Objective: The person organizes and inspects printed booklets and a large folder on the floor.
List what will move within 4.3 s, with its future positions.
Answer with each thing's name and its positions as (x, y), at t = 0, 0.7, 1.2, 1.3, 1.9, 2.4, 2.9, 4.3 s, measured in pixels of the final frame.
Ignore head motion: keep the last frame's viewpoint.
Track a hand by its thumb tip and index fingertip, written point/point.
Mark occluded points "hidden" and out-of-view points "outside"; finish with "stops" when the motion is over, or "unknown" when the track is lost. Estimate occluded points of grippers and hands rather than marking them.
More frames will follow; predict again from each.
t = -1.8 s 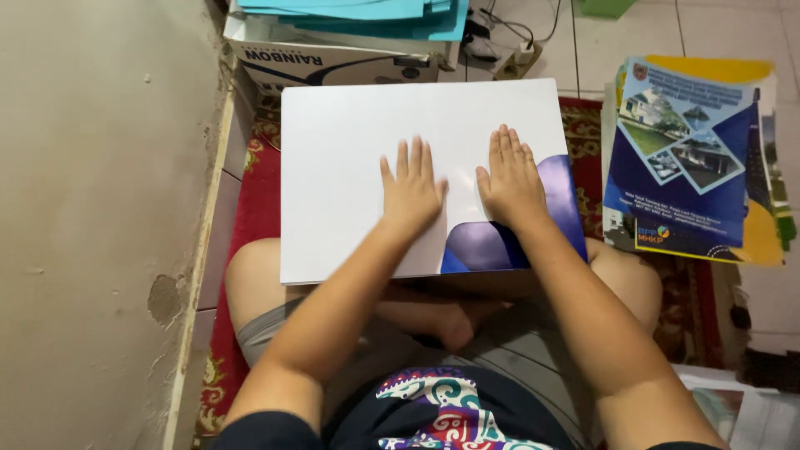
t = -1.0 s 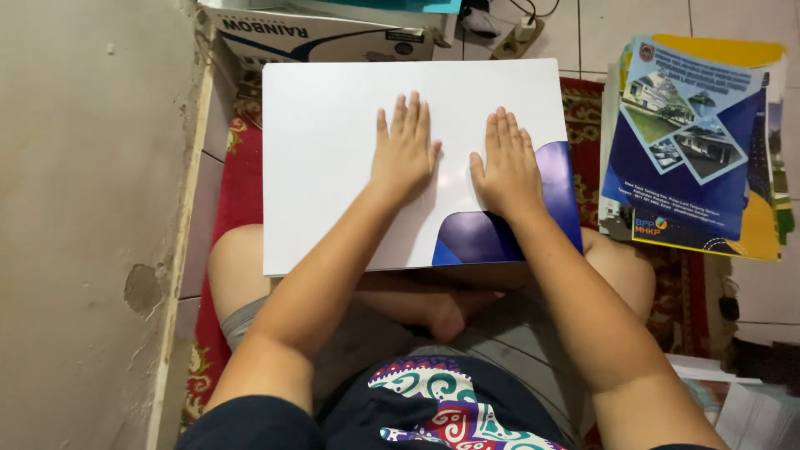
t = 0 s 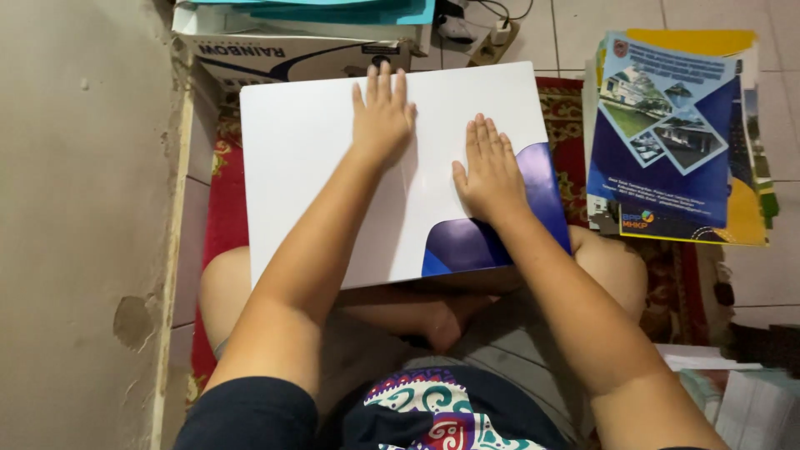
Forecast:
left hand: (413, 105)/(402, 75) (416, 169)/(404, 135) (389, 173)/(372, 139) (390, 173)/(373, 138) (391, 170)/(369, 134) (384, 174)/(368, 136) (417, 262)/(408, 222) (430, 216)/(416, 178)
right hand: (455, 166)/(472, 124) (452, 165)/(468, 125) (451, 173)/(457, 136) (439, 177)/(438, 141) (383, 111)/(376, 78) (461, 141)/(464, 110) (462, 146)/(464, 114) (459, 148)/(463, 114)

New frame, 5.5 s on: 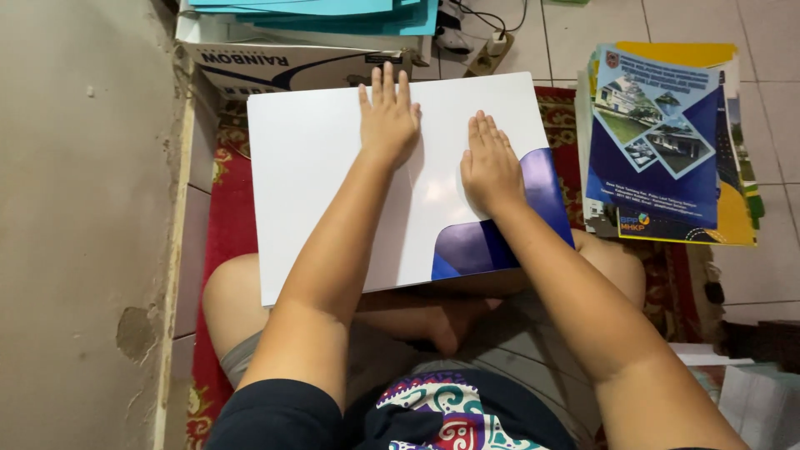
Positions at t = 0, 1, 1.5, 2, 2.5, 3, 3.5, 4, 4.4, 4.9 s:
blue printed folder with white inside: (654, 135) (654, 135) (654, 135) (654, 135) (653, 126) (661, 90) (454, 178) (458, 178) (474, 174) (485, 172)
left hand: (417, 103)/(403, 72) (426, 181)/(419, 148) (427, 182)/(419, 148) (425, 181)/(417, 147) (424, 179)/(417, 146) (422, 176)/(416, 149) (397, 172)/(384, 134) (404, 179)/(391, 146) (409, 184)/(404, 151) (406, 202)/(398, 163)
right hand: (467, 153)/(473, 118) (482, 227)/(501, 191) (578, 280)/(619, 261) (596, 206)/(572, 200) (608, 179)/(596, 173) (577, 207)/(577, 203) (471, 277)/(444, 282) (567, 257)/(564, 246) (572, 252)/(570, 229) (582, 245)/(574, 225)

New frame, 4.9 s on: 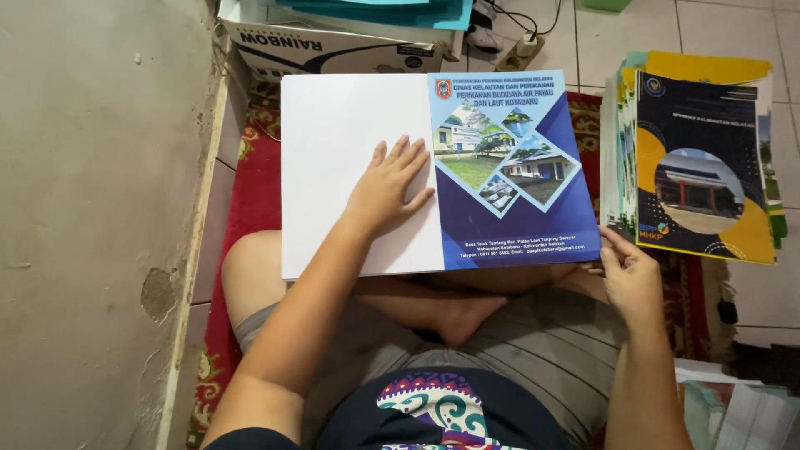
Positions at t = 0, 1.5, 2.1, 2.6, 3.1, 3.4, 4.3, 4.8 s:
blue printed folder with white inside: (512, 167) (518, 163) (499, 139) (435, 174) stops
left hand: (434, 189)/(429, 150) (439, 198)/(437, 154) (419, 173)/(427, 143) (237, 138)/(236, 112) (422, 150)/(410, 118) stops
right hand: (604, 246)/(597, 226) (610, 205)/(586, 193) (462, 211)/(462, 190) (428, 230)/(431, 193) (438, 216)/(434, 188) (430, 183)/(428, 148) (428, 137)/(428, 103) (431, 184)/(430, 149)

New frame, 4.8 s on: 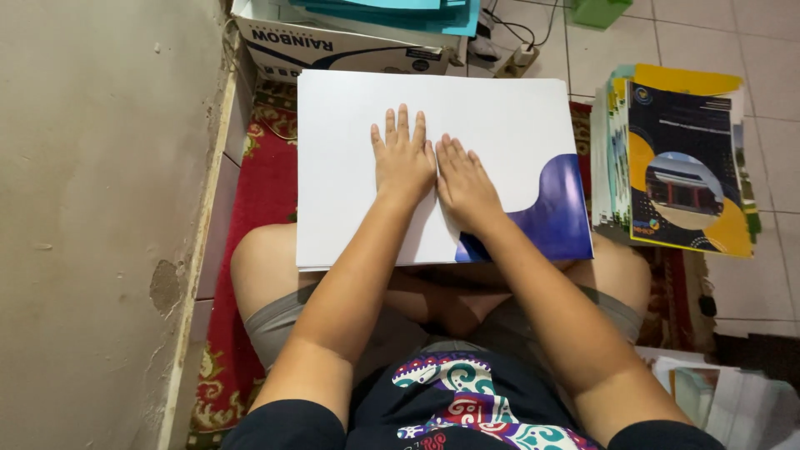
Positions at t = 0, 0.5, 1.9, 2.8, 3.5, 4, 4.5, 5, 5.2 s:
left hand: (431, 145)/(421, 116) (429, 147)/(421, 117) (419, 153)/(414, 117) (419, 155)/(414, 124) (416, 145)/(412, 116) (459, 231)/(455, 197) (462, 147)/(452, 116) (465, 115)/(451, 83) (466, 162)/(455, 131)
right hand: (438, 179)/(437, 145) (435, 139)/(438, 106) (427, 99)/(435, 67) (430, 160)/(434, 125) (510, 136)/(535, 113) (507, 154)/(531, 130) stops

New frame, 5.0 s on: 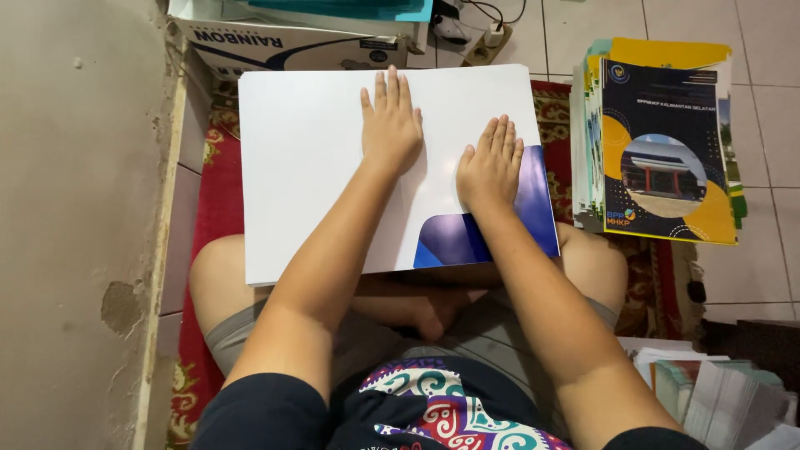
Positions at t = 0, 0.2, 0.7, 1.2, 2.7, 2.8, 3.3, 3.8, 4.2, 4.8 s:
left hand: (419, 109)/(402, 75) (420, 161)/(408, 127) (416, 201)/(406, 165) (419, 89)/(402, 59) (403, 63)/(382, 35) (402, 63)/(384, 32) (419, 189)/(411, 153) (414, 198)/(410, 162) (416, 192)/(408, 158) (477, 277)/(480, 207)
right hand: (471, 147)/(496, 118) (468, 148)/(493, 120) (467, 149)/(494, 121) (468, 148)/(496, 118) (469, 150)/(496, 119) (468, 148)/(496, 119) (465, 149)/(491, 122) (505, 226)/(503, 193) (575, 283)/(612, 266) (603, 237)/(615, 238)

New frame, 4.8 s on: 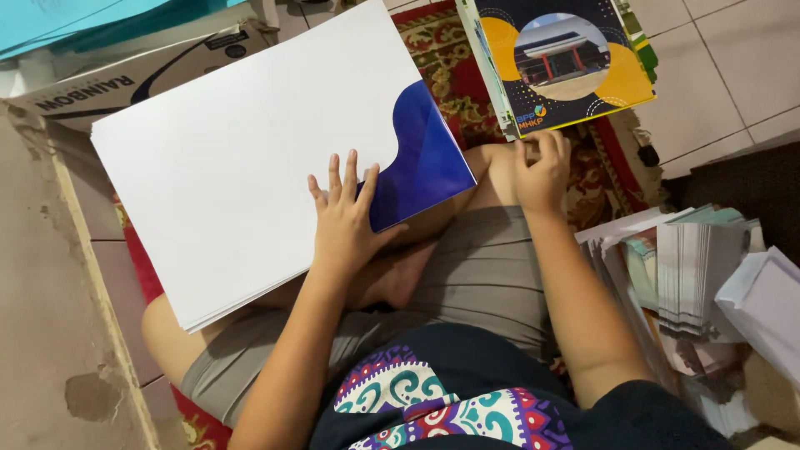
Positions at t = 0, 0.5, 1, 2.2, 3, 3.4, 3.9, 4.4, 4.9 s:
black and yellow folder: (559, 44) (559, 44) (559, 37) (545, 56) (555, 58) (652, 31) (344, 82) (376, 132) (373, 118)
left hand: (404, 234)/(375, 166) (402, 232)/(369, 163) (403, 229)/(367, 166) (402, 228)/(366, 164) (403, 226)/(367, 165) (392, 210)/(368, 164) (265, 199)/(254, 162) (293, 197)/(287, 174) (293, 183)/(274, 145)
right hand: (519, 143)/(529, 140) (515, 138)/(525, 133) (513, 137)/(532, 119) (542, 148)/(542, 147) (592, 137)/(599, 140) (624, 148)/(639, 157) (422, 206)/(428, 201) (449, 171)/(451, 126) (444, 156)/(442, 105)

